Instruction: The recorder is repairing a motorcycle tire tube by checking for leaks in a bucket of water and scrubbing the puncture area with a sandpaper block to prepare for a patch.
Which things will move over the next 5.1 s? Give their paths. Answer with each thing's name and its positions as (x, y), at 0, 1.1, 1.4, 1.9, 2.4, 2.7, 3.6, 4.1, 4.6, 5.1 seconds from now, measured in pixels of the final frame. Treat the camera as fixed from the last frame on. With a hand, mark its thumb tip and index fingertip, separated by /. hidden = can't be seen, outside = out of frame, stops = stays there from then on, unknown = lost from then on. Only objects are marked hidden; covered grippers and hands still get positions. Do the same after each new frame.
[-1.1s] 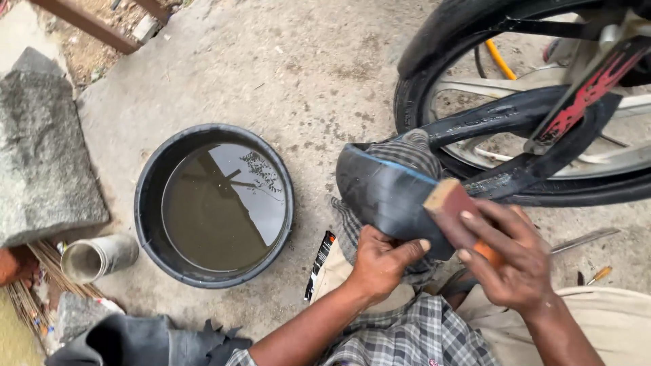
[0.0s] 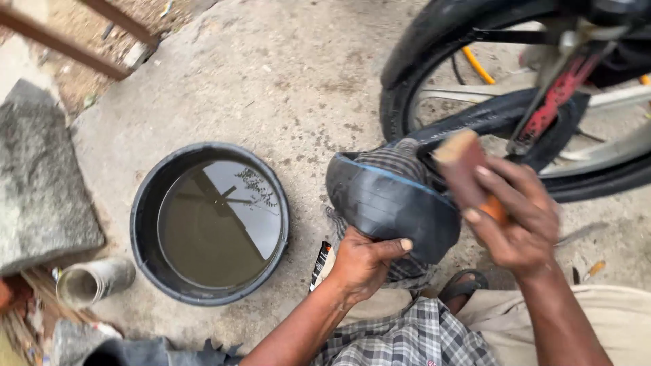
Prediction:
sandpaper block: (472, 181) (507, 198) (506, 231) (513, 204) (448, 231) (447, 260) (441, 274) (456, 225) (474, 201) (459, 248)
black rubber inner tube: (392, 205) (398, 203) (407, 207) (400, 203) (396, 202) (397, 199) (404, 201) (400, 199) (403, 202) (397, 194)
left hand: (411, 242)/(406, 210) (420, 248)/(423, 232) (426, 249)/(430, 234) (423, 251)/(426, 244) (423, 249)/(426, 247) (418, 247)/(422, 248) (420, 245)/(424, 222) (428, 249)/(431, 224) (424, 247)/(428, 222) (420, 243)/(423, 217)
right hand: (459, 214)/(469, 177) (483, 226)/(509, 186) (480, 250)/(507, 212) (477, 231)/(515, 190) (434, 245)/(454, 202) (444, 261)/(450, 239) (440, 279)/(462, 240) (446, 237)/(467, 199) (458, 224)/(483, 185) (448, 252)/(461, 226)

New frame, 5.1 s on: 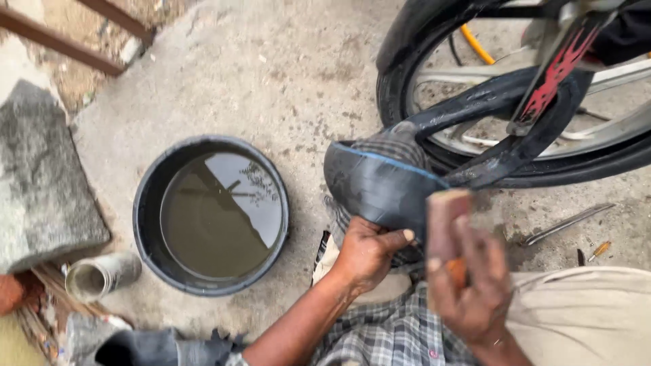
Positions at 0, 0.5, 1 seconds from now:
sandpaper block: (448, 244) (454, 228) (446, 145)
black rubber inner tube: (387, 189) (394, 201) (398, 202)
left hand: (411, 239)/(413, 212) (418, 244)/(421, 222) (420, 250)/(424, 229)
right hand: (437, 248)/(449, 222) (442, 235)/(455, 199) (445, 177)/(457, 136)

